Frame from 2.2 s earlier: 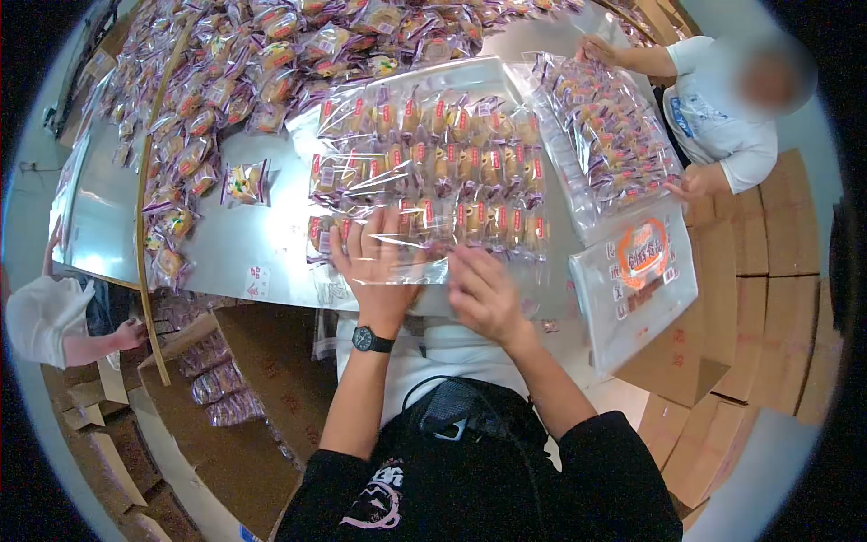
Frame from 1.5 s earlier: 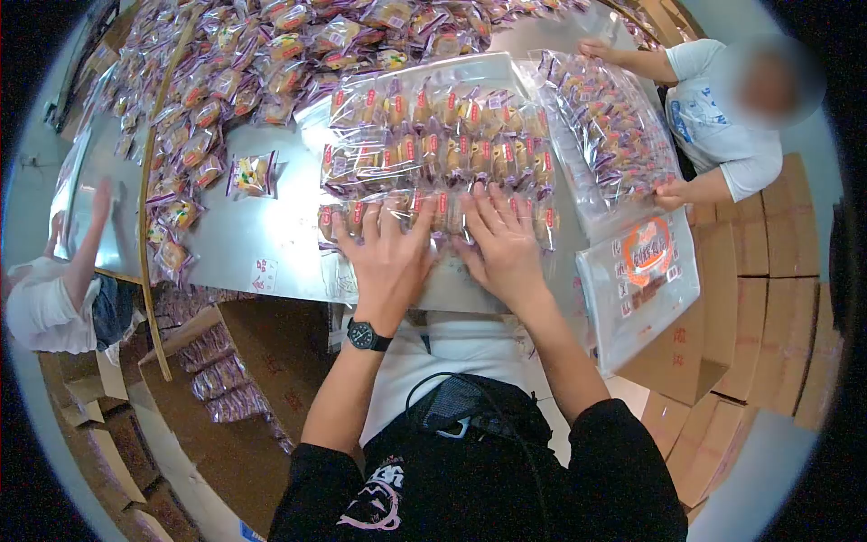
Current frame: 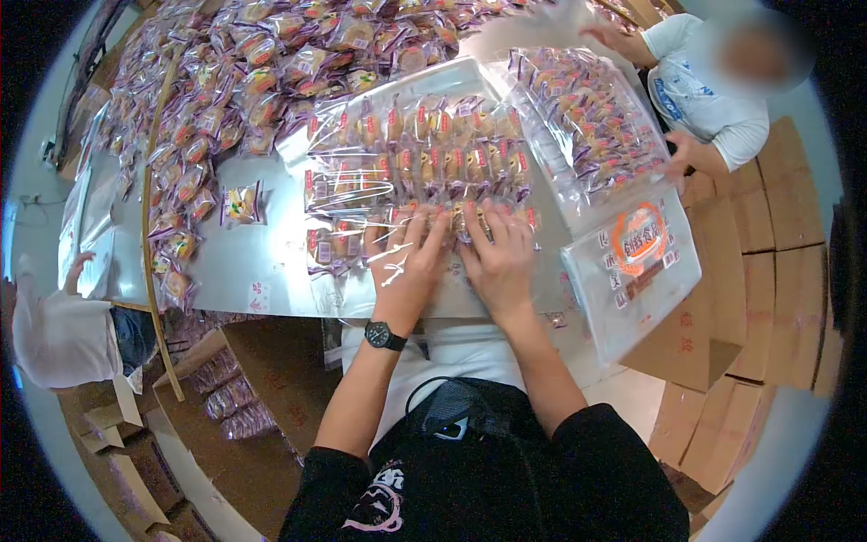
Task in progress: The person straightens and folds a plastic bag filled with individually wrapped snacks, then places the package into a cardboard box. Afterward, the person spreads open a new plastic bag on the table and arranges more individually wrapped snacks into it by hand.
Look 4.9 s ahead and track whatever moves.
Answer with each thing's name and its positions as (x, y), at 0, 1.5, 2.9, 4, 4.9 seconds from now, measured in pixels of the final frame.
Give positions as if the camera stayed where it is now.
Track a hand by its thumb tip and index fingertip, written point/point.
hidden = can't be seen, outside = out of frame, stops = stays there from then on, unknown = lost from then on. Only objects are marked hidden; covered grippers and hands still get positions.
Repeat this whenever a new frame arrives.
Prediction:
clear plastic bag filled with wrapped snacks: (419, 180) (421, 184) (432, 197) (416, 201) (423, 193)
left hand: (438, 244)/(442, 216) (347, 277)/(325, 278) (362, 303)/(359, 302) (404, 363)/(398, 356) (445, 290)/(440, 273)
right hand: (463, 244)/(467, 208) (400, 261)/(393, 237) (401, 339)/(396, 326) (441, 316)/(452, 310) (459, 283)/(460, 275)

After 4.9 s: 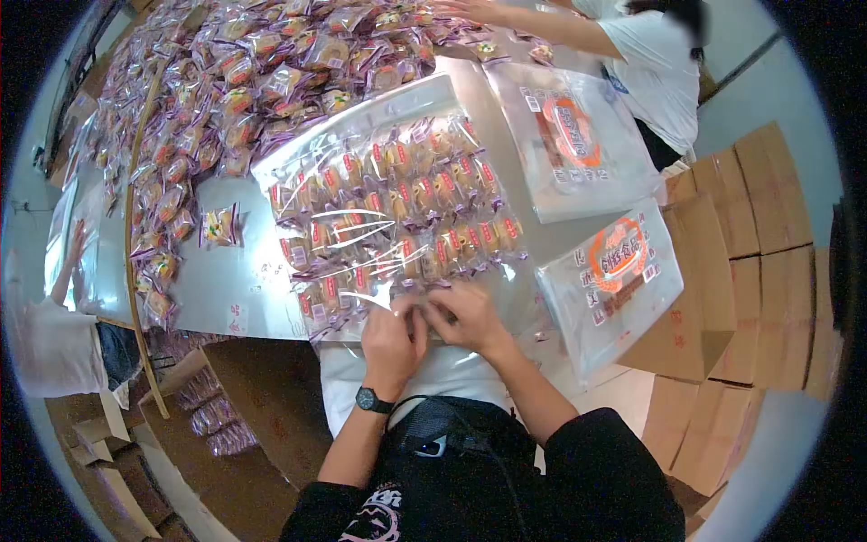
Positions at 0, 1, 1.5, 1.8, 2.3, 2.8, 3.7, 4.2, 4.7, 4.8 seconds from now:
clear plastic bag filled with wrapped snacks: (393, 217) (386, 215) (379, 216) (378, 215) (372, 219) (382, 225) (378, 219) (390, 226) (398, 223) (398, 219)
left hand: (417, 313)/(411, 296) (396, 296)/(405, 260) (399, 290)/(400, 262) (402, 288)/(399, 256) (427, 367)/(429, 351) (436, 259)/(409, 203) (380, 297)/(386, 250) (431, 331)/(446, 304) (440, 294)/(448, 256) (434, 285)/(441, 253)
right hand: (430, 306)/(431, 298) (436, 277)/(425, 249) (426, 277)/(420, 243) (424, 284)/(418, 240) (458, 368)/(447, 337) (475, 362)/(468, 341) (449, 342)/(451, 312) (495, 299)/(508, 273) (499, 305)/(501, 296) (498, 308)/(498, 300)

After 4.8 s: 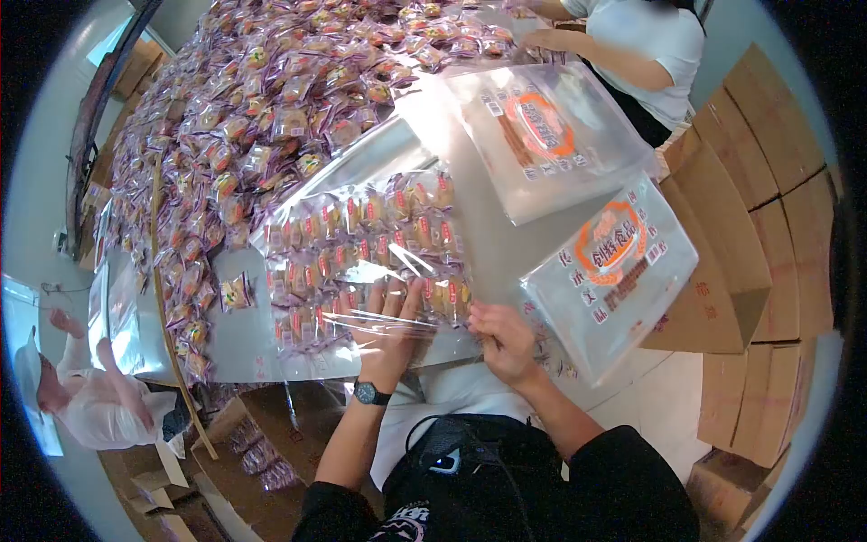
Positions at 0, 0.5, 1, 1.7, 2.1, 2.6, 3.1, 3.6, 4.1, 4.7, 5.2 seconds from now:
left hand: (416, 315)/(414, 286) (424, 330)/(434, 307) (460, 320)/(463, 294) (391, 342)/(371, 309) (373, 323)/(358, 295) (371, 317)/(353, 290) (314, 366)/(322, 369) (325, 384)/(333, 379) (323, 385)/(327, 377) (327, 389)/(328, 381) (328, 392)/(331, 383)
right hand: (476, 328)/(470, 321) (471, 317)/(472, 287) (481, 313)/(472, 294) (414, 365)/(407, 341) (391, 320)/(391, 277) (409, 304)/(393, 277) (321, 355)/(302, 320) (326, 351)/(304, 328) (321, 345)/(299, 318) (382, 333)/(387, 295) (397, 305)/(369, 282)

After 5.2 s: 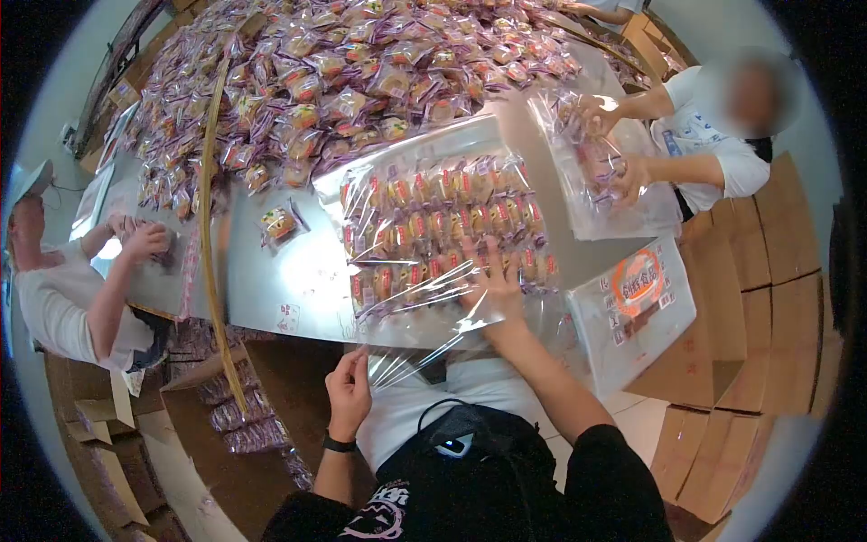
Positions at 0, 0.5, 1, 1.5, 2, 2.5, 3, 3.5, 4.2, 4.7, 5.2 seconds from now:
left hand: (364, 359)/(366, 351) (354, 355)/(350, 345) (472, 353)/(473, 336) (397, 234)/(376, 188) (395, 232)/(373, 191) (422, 269)/(420, 249) (523, 321)/(528, 308) (528, 309)/(533, 288) (482, 314)/(479, 307) (488, 289)/(477, 302) (537, 309)/(536, 300)
right hand: (460, 287)/(442, 257) (461, 307)/(468, 265) (492, 355)/(488, 337) (490, 222)/(509, 183) (515, 230)/(525, 197) (539, 364)/(538, 348) (548, 316)/(552, 316) (551, 317)/(553, 317) (492, 319)/(493, 302) (541, 348)/(541, 334) (565, 346)/(566, 329)

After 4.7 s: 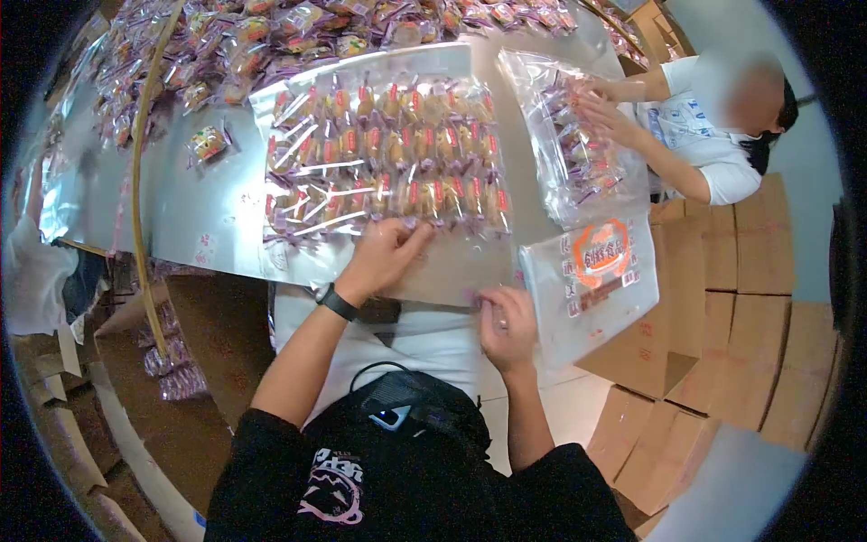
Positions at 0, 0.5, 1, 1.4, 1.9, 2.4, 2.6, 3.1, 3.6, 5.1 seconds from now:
left hand: (428, 229)/(415, 244) (484, 261)/(484, 250) (482, 266)/(488, 229) (486, 270)/(487, 225) (506, 297)/(486, 233) (500, 285)/(487, 235) stops
right hand: (484, 307)/(486, 290) (513, 309)/(516, 289) (508, 303)/(513, 295) (505, 307)/(508, 306) (507, 313)/(506, 303) (508, 312)/(508, 305) (511, 309)/(506, 300) (517, 308)/(515, 300) (512, 307)/(508, 298) (468, 398)/(458, 390)

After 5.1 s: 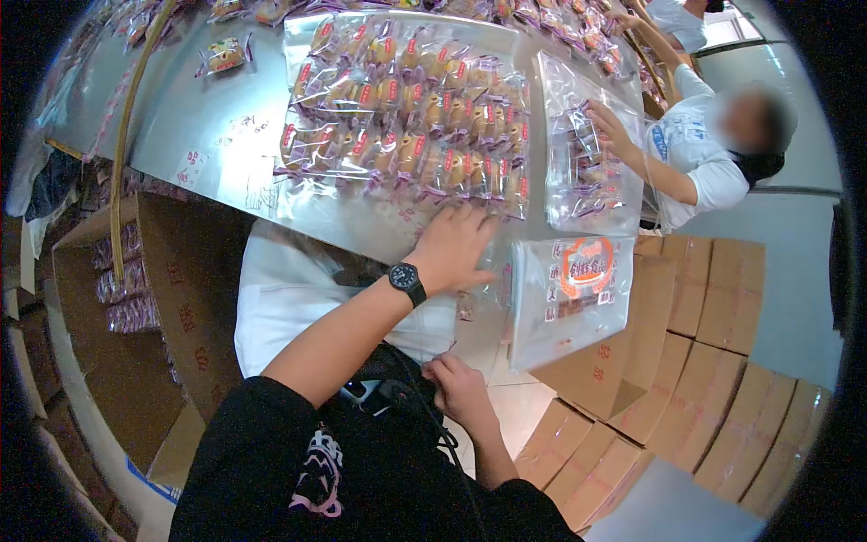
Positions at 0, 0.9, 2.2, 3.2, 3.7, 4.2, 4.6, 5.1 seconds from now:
thin translucent adhesive backing strip: hidden hidden (435, 519) (394, 360) hidden hidden hidden hidden
left hand: (495, 274)/(493, 221) (401, 348)/(391, 344) (413, 504)/(426, 504) (465, 462)/(468, 460) (274, 275)/(253, 243) (267, 269)/(268, 265) (259, 294)/(264, 267) (272, 144)/(275, 147)
right hand: (438, 381)/(431, 371) (446, 300)/(444, 270) (336, 402)/(315, 364) (420, 375)/(418, 372) (449, 411)/(478, 387) (495, 315)/(498, 293) (506, 315)/(505, 304) (532, 242)/(540, 240)

